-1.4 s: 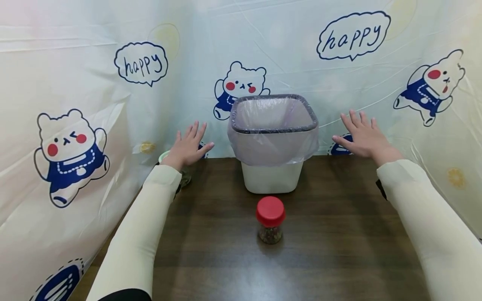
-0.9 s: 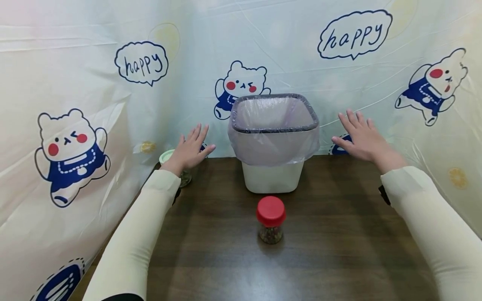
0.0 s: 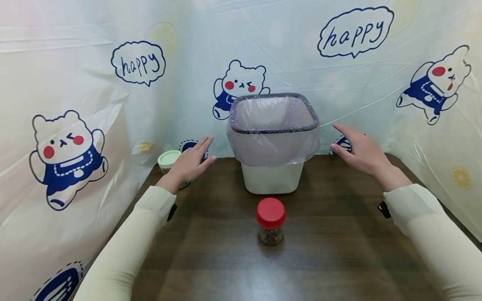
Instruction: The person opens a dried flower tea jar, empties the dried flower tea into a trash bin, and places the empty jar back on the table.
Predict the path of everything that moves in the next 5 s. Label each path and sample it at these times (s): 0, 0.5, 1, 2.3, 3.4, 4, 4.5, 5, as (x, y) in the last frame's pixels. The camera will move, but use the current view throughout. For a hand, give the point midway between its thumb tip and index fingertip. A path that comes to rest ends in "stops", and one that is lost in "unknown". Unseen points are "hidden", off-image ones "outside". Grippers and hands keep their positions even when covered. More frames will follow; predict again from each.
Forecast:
left hand: (208, 147) (210, 158) (218, 170) (243, 203) (261, 222) (267, 227) stops
right hand: (326, 136) (319, 146) (311, 162) (282, 183) (259, 205) (254, 212) (252, 214) (251, 214)

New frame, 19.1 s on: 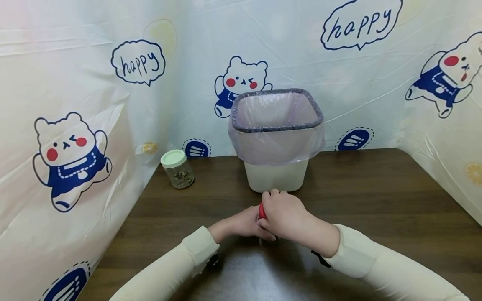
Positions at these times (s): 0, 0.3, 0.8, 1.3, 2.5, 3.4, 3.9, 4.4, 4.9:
clear jar of dried flower tea: (273, 232) (273, 233) (274, 232) (274, 231) (274, 222) stops
red jar lid: (268, 212) (269, 213) (270, 215) (270, 215) (283, 194) (295, 187) (298, 193) (301, 198) (298, 202)
right hand: (258, 215) (259, 216) (259, 218) (261, 220) (271, 194) (282, 188) (289, 192) (292, 198) (289, 204)

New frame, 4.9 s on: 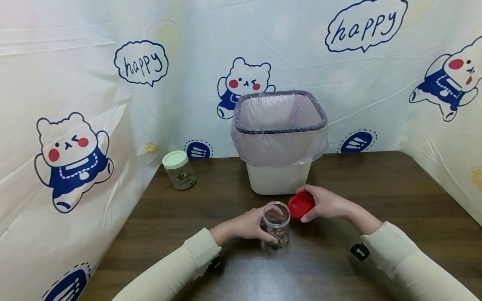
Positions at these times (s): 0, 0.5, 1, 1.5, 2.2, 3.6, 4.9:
red jar lid: (301, 205) (297, 208) (295, 210) stops
right hand: (292, 206) (289, 211) (289, 210) (290, 211) (290, 214) (314, 163) (314, 96)

